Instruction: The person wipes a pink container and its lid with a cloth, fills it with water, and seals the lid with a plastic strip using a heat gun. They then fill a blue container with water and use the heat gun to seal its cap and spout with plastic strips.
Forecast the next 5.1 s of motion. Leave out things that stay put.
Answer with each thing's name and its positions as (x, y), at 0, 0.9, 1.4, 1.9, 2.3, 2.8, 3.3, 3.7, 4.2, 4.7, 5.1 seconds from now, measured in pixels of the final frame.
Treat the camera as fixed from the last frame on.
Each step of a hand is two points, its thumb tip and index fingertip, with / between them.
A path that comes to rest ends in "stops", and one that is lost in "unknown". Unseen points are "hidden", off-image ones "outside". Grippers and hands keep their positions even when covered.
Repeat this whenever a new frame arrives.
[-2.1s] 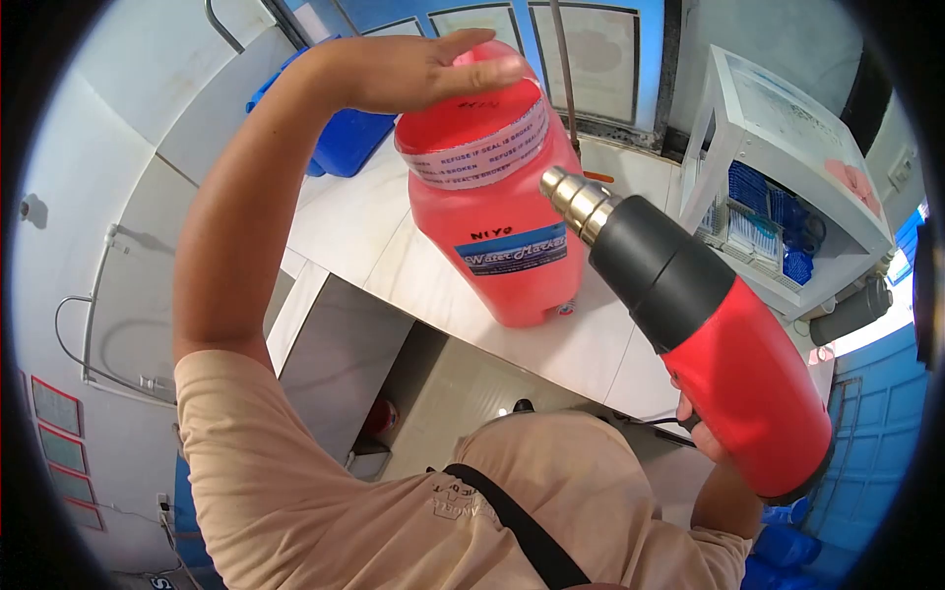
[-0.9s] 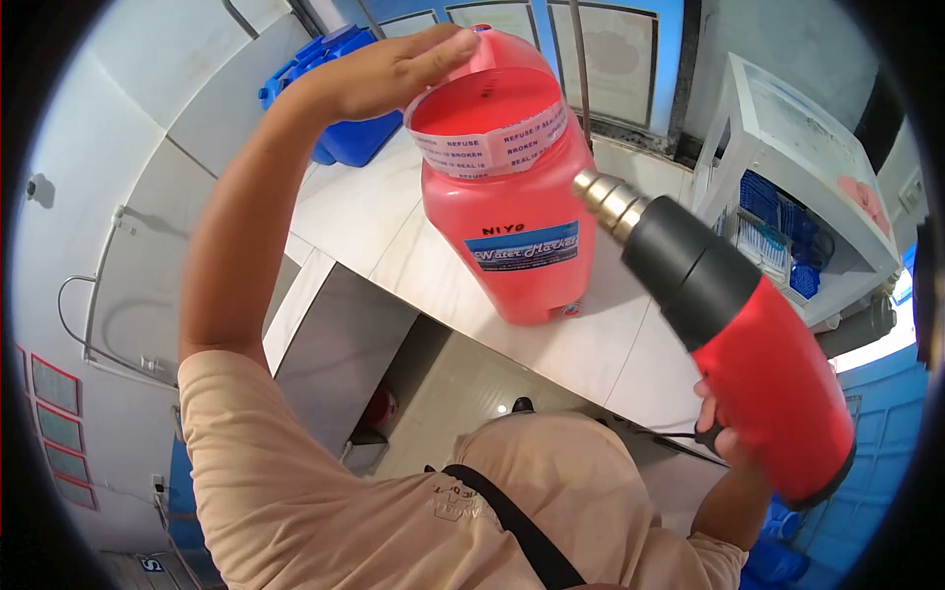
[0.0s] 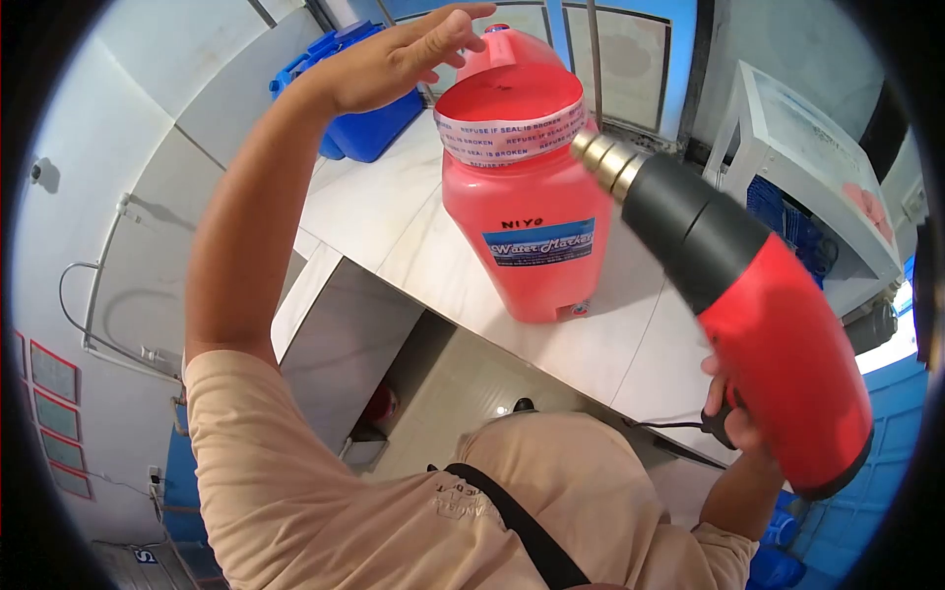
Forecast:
pink water container with red lid: (527, 199) (527, 199) (527, 199) (527, 199) (527, 199) (527, 199) (530, 196) (524, 418) (511, 462) (570, 494) (686, 544)
red and black heat gun: (746, 295) (747, 305) (790, 339) (790, 265) (867, 146) (791, 101) (793, 107) stops
left hand: (454, 19)/(487, 12) (542, 22)/(544, 35) (494, 169)/(477, 23) (437, 128)/(354, 29) (471, 163)/(406, 21) (477, 100)/(505, 20) (539, 88)/(526, 76) (485, 301)/(463, 299) (504, 491)/(512, 477) (588, 525)/(594, 514) (698, 575)/(698, 568)
right hand: (755, 377)/(733, 344) (744, 406)/(736, 347) (794, 410)/(776, 363) (811, 356)/(778, 297) (857, 165)/(848, 165) (795, 97)/(821, 106) (667, 414)/(676, 397) (577, 476)/(582, 449) (602, 544)/(610, 535) outside outside

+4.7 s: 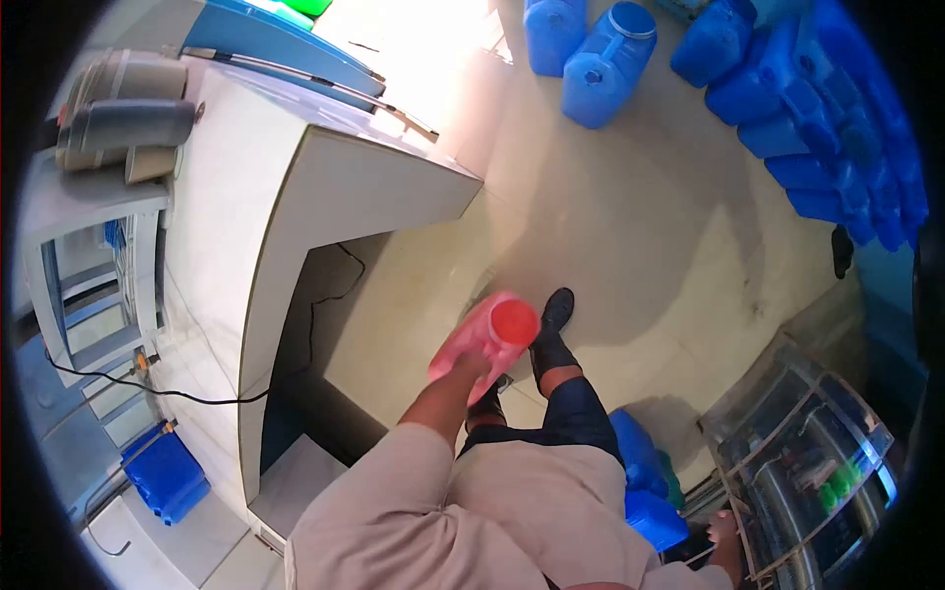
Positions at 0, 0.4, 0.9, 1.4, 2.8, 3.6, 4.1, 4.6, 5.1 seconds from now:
pink water container with red lid: (484, 342) (608, 187) (653, 115) stops
blue water container marked CHARLES: hidden hidden hidden hidden (632, 523) (632, 523) (632, 523) (633, 555) (680, 572)
round blue lid: hidden hidden hidden hidden (623, 503) (623, 503) (623, 503) (641, 546) outside
left hand: (489, 364)/(484, 346) (594, 248)/(585, 240) (304, 496)/(301, 487) (287, 479)/(289, 476) (597, 482)/(607, 474) (619, 479)/(626, 469) (599, 504)/(608, 494) (590, 449)/(597, 433) (688, 565)/(720, 557)
right hand: (717, 508)/(708, 516) (653, 466)/(654, 463) (581, 311)/(583, 310) (374, 436)/(394, 426) (457, 529)/(455, 526) (509, 537)/(509, 534) (596, 532)/(600, 527) (613, 557)/(613, 554) outside

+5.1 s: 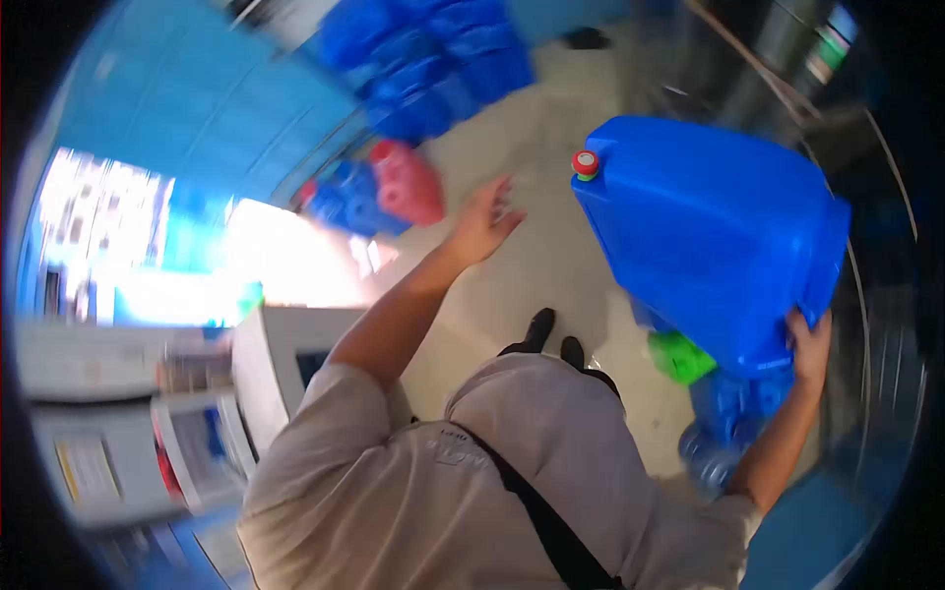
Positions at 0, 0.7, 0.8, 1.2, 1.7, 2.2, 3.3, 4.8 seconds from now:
blue water container marked CHARLES: (712, 239) (349, 398) (315, 456) outside outside (264, 585) stops
round blue lid: (828, 265) (336, 306) (273, 362) (224, 589) outside outside stops
small blue plastic seal: hidden hidden hidden hidden hidden hidden (207, 513) (220, 539)
left hand: (520, 215)/(508, 178) (330, 491)/(320, 491) (309, 530)/(307, 532) outside outside (248, 589)/outside (228, 568)/(226, 575) (222, 539)/(224, 541)
right hand: (791, 311)/(800, 292) (382, 371)/(379, 346) (313, 439)/(313, 415) outside (238, 525)/(238, 523) (214, 415)/(216, 412) (207, 511)/(203, 513) (229, 536)/(218, 531)

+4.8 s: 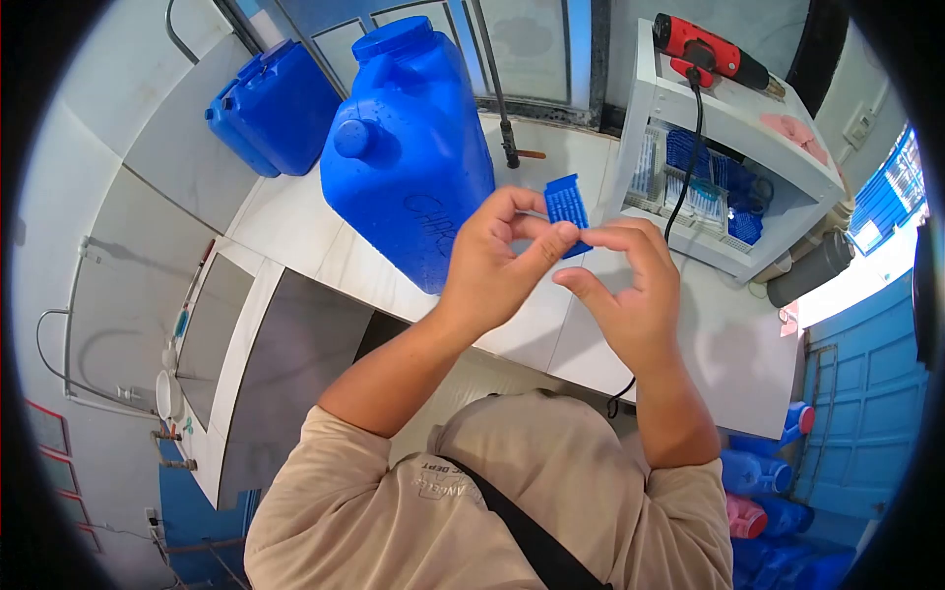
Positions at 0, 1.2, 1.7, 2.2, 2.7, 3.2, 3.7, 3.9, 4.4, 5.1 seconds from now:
red and black heat gun: (706, 55) (706, 55) (706, 55) (701, 50) (774, 42) (727, 176) (612, 251) (597, 252) (589, 234) (721, 79)
small blue plastic seal: (565, 211) (489, 209) (446, 204) (346, 137) (343, 139) (358, 143) stops
left hand: (565, 226)/(555, 214) (469, 210)/(459, 191) (432, 202)/(437, 194) (322, 139)/(319, 131) (359, 148)/(341, 119) (349, 160)/(357, 119) (335, 159)/(361, 115) (336, 158)/(366, 112) (307, 165)/(327, 99) (351, 165)/(347, 122)
right hand: (564, 270)/(594, 240) (508, 216)/(507, 224) (456, 214)/(463, 210) (670, 24)/(674, 47) (776, 84)/(763, 75) (715, 274)/(705, 192) (578, 351)/(572, 280) (563, 360)/(563, 288) (585, 322)/(556, 267) (740, 120)/(697, 100)

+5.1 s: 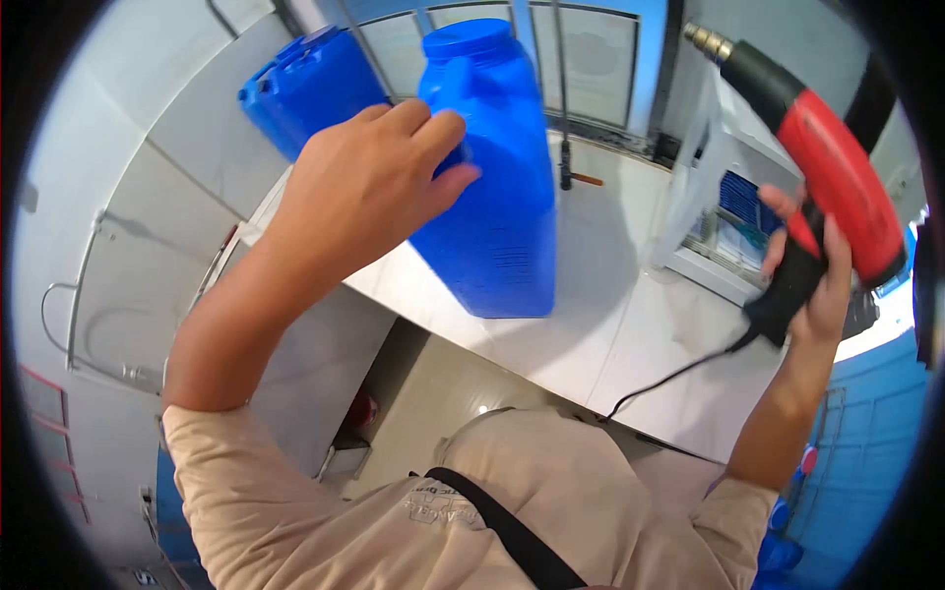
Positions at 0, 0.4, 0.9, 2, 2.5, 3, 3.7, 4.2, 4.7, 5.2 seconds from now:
red and black heat gun: (815, 162) (791, 118) (788, 132) stops
blue water container marked CHARLES: (487, 184) (487, 184) (487, 184) (449, 187) (529, 249) (468, 146) (477, 145) (511, 178) (499, 177) (503, 167)
round blue lid: (468, 37) (468, 37) (468, 37) (486, 256) (672, 303) (654, 305) (659, 339) stops
small blue plastic seal: (455, 153) (455, 153) (455, 153) hidden (631, 431) (581, 240) outside (487, 28) (478, 33) hidden
left hand: (437, 190)/(438, 138) (480, 146)/(439, 87) (447, 136)/(409, 79) (384, 95)/(414, 78) (657, 337)/(667, 310) (591, 240)/(602, 226) (433, 25)/(448, 21) (505, 38)/(516, 66) (509, 300)/(463, 226) (493, 291)/(473, 276)
right hand: (831, 215)/(794, 181) (795, 138)/(809, 128) (751, 191)/(767, 148) (645, 311)/(651, 300) (687, 305)/(645, 293) (639, 336)/(672, 271) (632, 321)/(664, 283) (637, 307)/(662, 281) (575, 232)/(571, 226) (625, 245)/(635, 231)

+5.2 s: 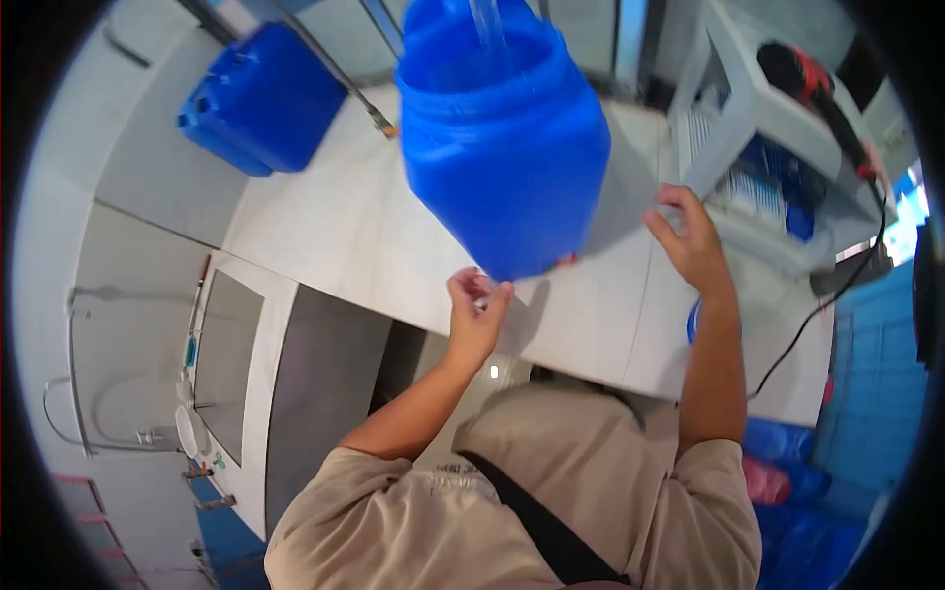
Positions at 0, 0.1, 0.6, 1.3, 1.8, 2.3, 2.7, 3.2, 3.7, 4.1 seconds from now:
small clear printed plastic seal: hidden hidden hidden hidden (746, 201) (703, 271) (677, 267) (678, 274) (587, 287) (554, 273)
left hand: (508, 286)/(479, 270) (527, 300)/(530, 306) (567, 248)/(593, 255) (578, 271)/(615, 286) (662, 261)/(665, 258) (691, 281)/(688, 268) (663, 275)/(657, 262) (659, 280)/(647, 266) (584, 286)/(581, 283) (552, 278)/(542, 281)
right hand: (652, 219)/(658, 198) (678, 294)/(709, 255) (695, 266)/(725, 228) (744, 190)/(754, 185) (752, 211)/(751, 211) (708, 274)/(712, 271) (675, 321)/(684, 307) (692, 272)/(688, 276) (743, 260)/(758, 227) (808, 96)/(814, 91)

